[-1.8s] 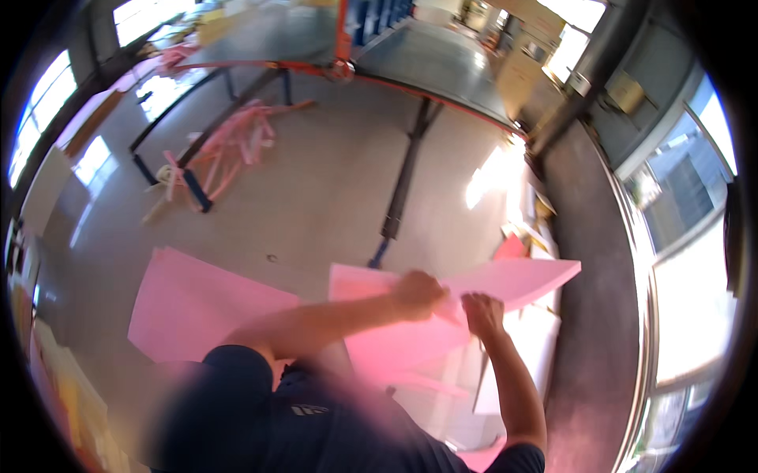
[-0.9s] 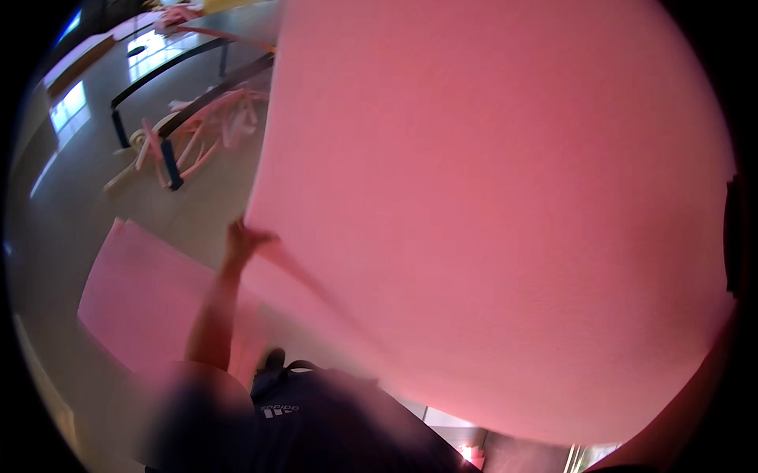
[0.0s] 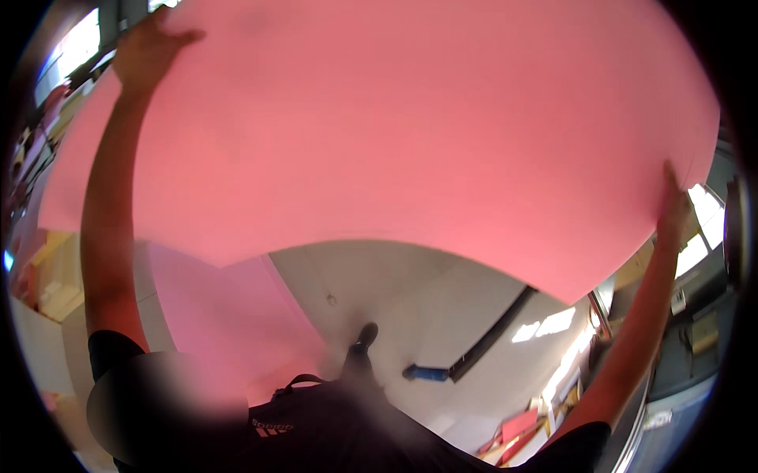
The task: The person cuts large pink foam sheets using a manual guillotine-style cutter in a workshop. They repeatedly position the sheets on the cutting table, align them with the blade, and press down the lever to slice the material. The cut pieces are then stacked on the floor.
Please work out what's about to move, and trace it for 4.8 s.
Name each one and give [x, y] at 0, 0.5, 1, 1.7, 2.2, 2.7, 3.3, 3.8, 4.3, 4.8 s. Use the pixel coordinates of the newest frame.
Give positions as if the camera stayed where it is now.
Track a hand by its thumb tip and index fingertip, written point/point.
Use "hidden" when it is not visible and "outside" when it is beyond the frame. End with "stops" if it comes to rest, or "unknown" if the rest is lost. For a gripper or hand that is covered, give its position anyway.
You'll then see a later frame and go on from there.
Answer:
large pink foam sheet: [397, 124] [342, 136] [375, 101] [494, 111] [496, 119] [453, 104] [444, 122] [455, 101] [473, 62] [497, 33]
narrow pink foam strip: hidden hidden hidden hidden hidden [457, 87] [351, 45] hidden hidden hidden
left hand: [191, 36]/[166, 12] [390, 78]/[391, 64] [438, 151]/[448, 147] [482, 99]/[487, 93] [502, 113]/[504, 110] [485, 99]/[490, 94] [363, 37]/[355, 30] [343, 153]/[345, 144] [398, 95]/[398, 97] [404, 18]/[402, 19]
right hand: [662, 165]/[664, 165] [509, 112]/[532, 101] [424, 86]/[426, 78] [548, 121]/[565, 106] [521, 103]/[524, 106] [522, 112]/[528, 103] [530, 101]/[534, 93] [558, 47]/[557, 35] unknown

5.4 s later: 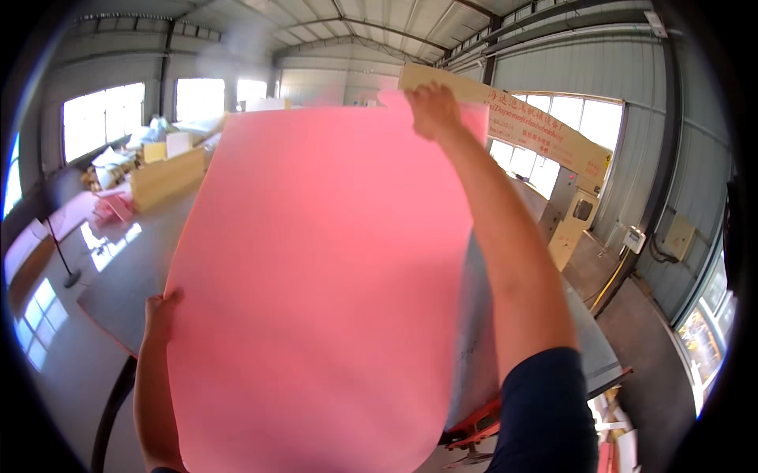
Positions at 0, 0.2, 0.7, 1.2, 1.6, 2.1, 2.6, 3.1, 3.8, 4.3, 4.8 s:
large pink foam sheet: [326, 272] [308, 289] [325, 364] [325, 369] [331, 364] [339, 338] [337, 332] [346, 295] [354, 292] [352, 291] [360, 306]
left hand: [178, 293]/[180, 301] [209, 287]/[198, 294] [216, 443]/[213, 449] [231, 462]/[233, 465] [229, 461]/[239, 457] [235, 394]/[240, 391] [254, 410]/[262, 408] [283, 361]/[289, 362] stops
right hand: [418, 121]/[412, 98] [390, 246]/[392, 222] outside outside outside [418, 423]/[420, 422] [405, 457]/[411, 455] [419, 395]/[426, 396] [414, 392]/[419, 393] [417, 397]/[417, 400] [412, 403]/[404, 410]

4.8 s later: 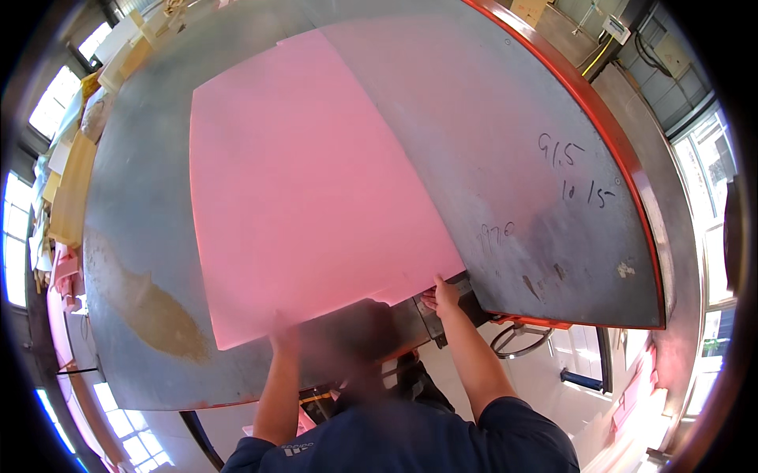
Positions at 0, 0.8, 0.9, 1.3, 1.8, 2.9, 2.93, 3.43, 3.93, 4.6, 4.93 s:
large pink foam sheet: [314, 183] [297, 172] [303, 169] [299, 173] [297, 158] [291, 159] [291, 156] [287, 153] [292, 147] [288, 148] [283, 148]
left hand: [275, 311]/[277, 305] [280, 311]/[281, 307] [281, 311]/[282, 307] [283, 314]/[292, 316] [276, 279]/[257, 270] [332, 311]/[311, 291] [332, 310]/[311, 290] [326, 296]/[306, 277] [318, 286]/[300, 267] stops
right hand: [436, 274]/[431, 283] [435, 277]/[433, 283] [436, 280]/[435, 285] [419, 279]/[425, 260] [426, 285]/[430, 265] [423, 282]/[427, 258] [422, 282]/[426, 258] [416, 267]/[420, 244] [409, 255]/[413, 234] stops

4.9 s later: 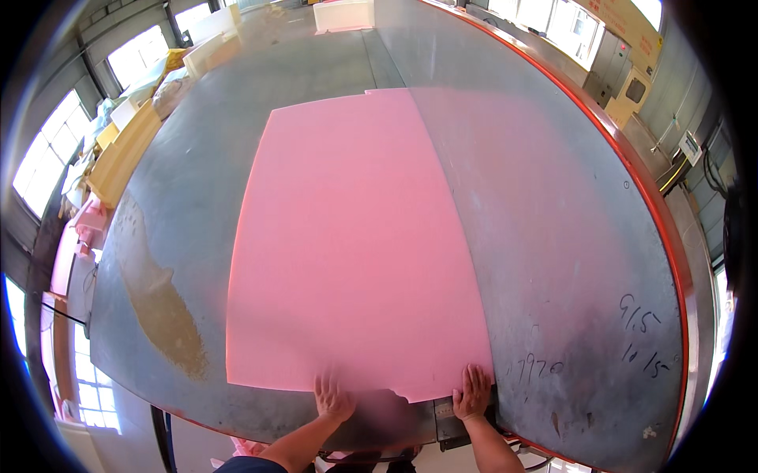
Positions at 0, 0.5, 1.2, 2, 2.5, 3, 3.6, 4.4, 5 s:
large pink foam sheet: [355, 236] [353, 239] [351, 240] [347, 244] [351, 249] [335, 283] [252, 326] [296, 292] [216, 353]
small pink foam scrap: hidden hidden hidden hidden hidden hidden hidden [426, 194] [297, 360]
left hand: [354, 393]/[341, 369] [354, 392]/[340, 369] [353, 395]/[340, 371] [356, 395]/[343, 372] [357, 392]/[345, 373] [285, 392]/[288, 374] [171, 337]/[153, 315] [299, 359]/[278, 336] [294, 367]/[297, 356]
right hand: [455, 391]/[466, 369] [455, 390]/[466, 368] [454, 392]/[466, 372] [457, 392]/[468, 372] [458, 392]/[468, 372] [452, 353]/[456, 348] [194, 466]/[201, 470] [424, 194]/[431, 196] [301, 361]/[303, 359]

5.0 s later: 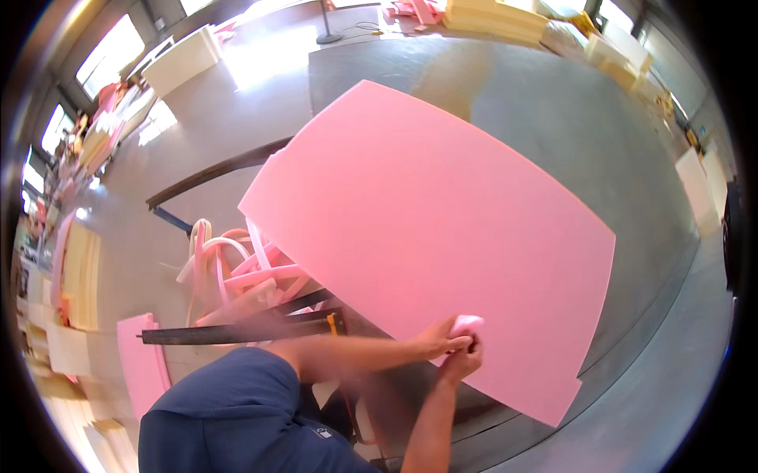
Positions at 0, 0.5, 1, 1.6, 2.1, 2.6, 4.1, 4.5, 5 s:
large pink foam sheet: [444, 231] [425, 225] [451, 148] outside [528, 267] [513, 292] [463, 275] [465, 271] [460, 278]
left hand: [465, 330]/[466, 322] [233, 254]/[214, 236] [320, 210]/[327, 183] [558, 297]/[583, 260] [272, 199]/[301, 212] [344, 240]/[337, 247] [257, 252]/[252, 243] [255, 251]/[247, 241] [252, 261]/[245, 252]
right hand: [469, 333]/[467, 330] [486, 373]/[481, 368] [700, 140]/[702, 141] unknown

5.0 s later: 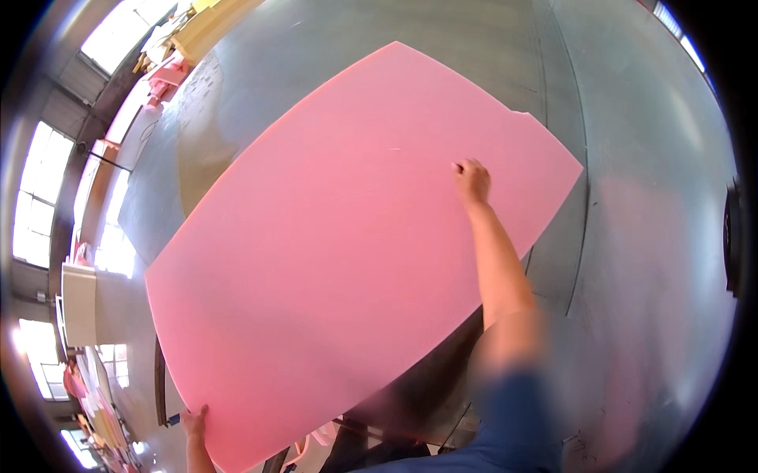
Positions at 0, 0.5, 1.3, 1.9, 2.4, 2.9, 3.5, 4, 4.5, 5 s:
large pink foam sheet: [349, 242] [346, 246] [313, 267] [333, 291] [399, 273] [441, 220] [445, 201] [463, 210] [465, 212] [469, 217]
left hand: [205, 408]/[199, 406] [208, 414]/[200, 411] [206, 391]/[209, 386] [240, 395]/[248, 385] [278, 365]/[291, 352] [310, 314]/[318, 306] [303, 309]/[315, 301] [315, 312]/[325, 304] [312, 303]/[323, 297] [307, 318]/[317, 308]
right hand: [457, 166]/[461, 168] [402, 146]/[408, 147] [402, 462]/[411, 455] [348, 375]/[375, 366] [501, 366]/[508, 347] [492, 406]/[497, 397] [476, 395]/[483, 387] [484, 407]/[494, 400] [481, 401]/[490, 394] [482, 409]/[486, 402]

